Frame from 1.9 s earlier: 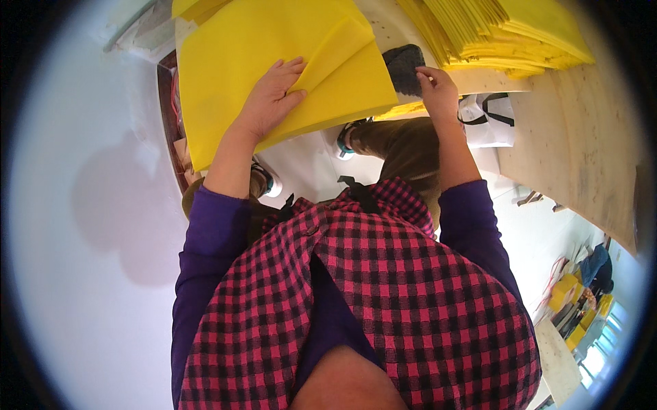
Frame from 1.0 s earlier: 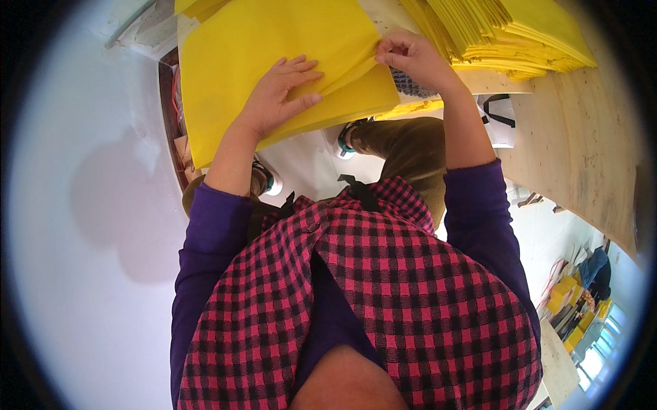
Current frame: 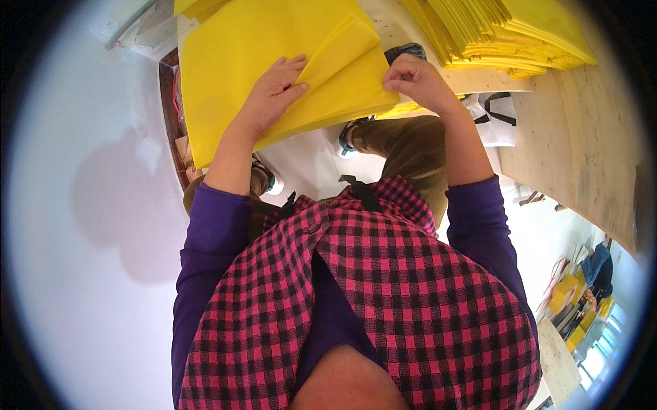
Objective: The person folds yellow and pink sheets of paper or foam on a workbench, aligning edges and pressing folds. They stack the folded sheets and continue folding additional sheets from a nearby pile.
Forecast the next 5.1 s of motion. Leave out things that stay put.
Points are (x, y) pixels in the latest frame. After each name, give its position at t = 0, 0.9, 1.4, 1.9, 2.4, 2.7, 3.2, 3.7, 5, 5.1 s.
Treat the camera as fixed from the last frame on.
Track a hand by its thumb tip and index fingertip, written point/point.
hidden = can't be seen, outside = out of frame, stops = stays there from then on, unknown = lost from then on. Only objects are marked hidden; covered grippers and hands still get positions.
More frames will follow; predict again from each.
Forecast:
right hand: (387, 86)/(389, 82) (353, 36)/(356, 28) (382, 72)/(383, 63) (388, 90)/(388, 82) (387, 90)/(388, 85) (404, 66)/(408, 65) (413, 72)/(416, 67) (384, 91)/(384, 84) (391, 27)/(391, 20) (396, 36)/(398, 27)

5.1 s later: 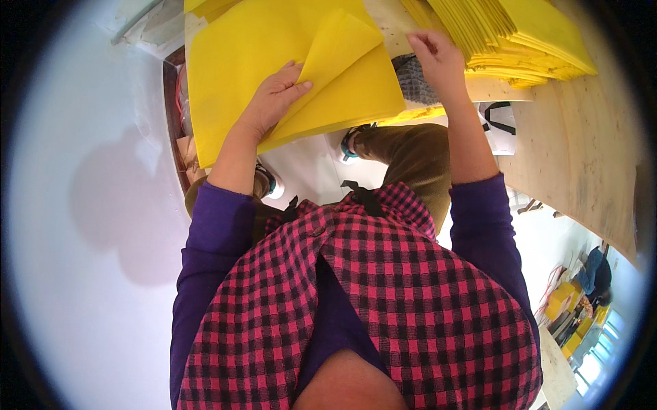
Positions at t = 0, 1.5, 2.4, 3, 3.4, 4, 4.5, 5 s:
left hand: (310, 84)/(315, 67) (308, 82)/(312, 69) (308, 89)/(312, 74) (320, 102)/(330, 79) (321, 104)/(329, 81) (323, 100)/(328, 77) (300, 131)/(298, 96) (305, 115)/(311, 92)
right hand: (404, 43)/(406, 34) (390, 89)/(390, 83) (384, 44)/(388, 42) (379, 77)/(389, 41) (385, 85)/(382, 64) (390, 91)/(382, 80) (387, 86)/(381, 75) (383, 74)/(382, 67)

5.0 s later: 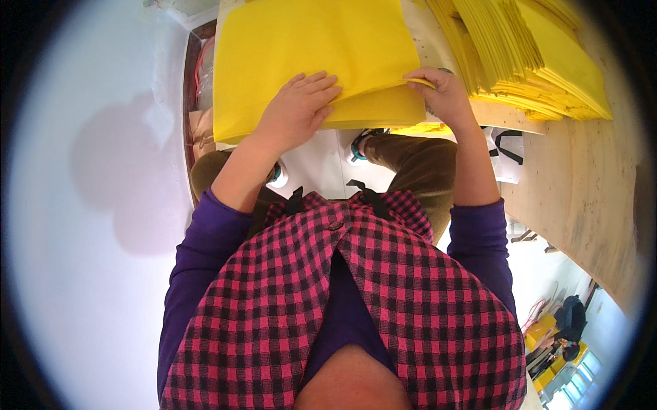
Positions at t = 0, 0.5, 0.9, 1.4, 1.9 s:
left hand: (328, 108)/(338, 86) (322, 96)/(333, 79) (321, 98)/(333, 81) (324, 95)/(333, 80) (327, 93)/(335, 82)
right hand: (411, 83)/(410, 77) (406, 57)/(406, 50) (418, 78)/(430, 65) (357, 83)/(369, 78) (336, 89)/(358, 86)

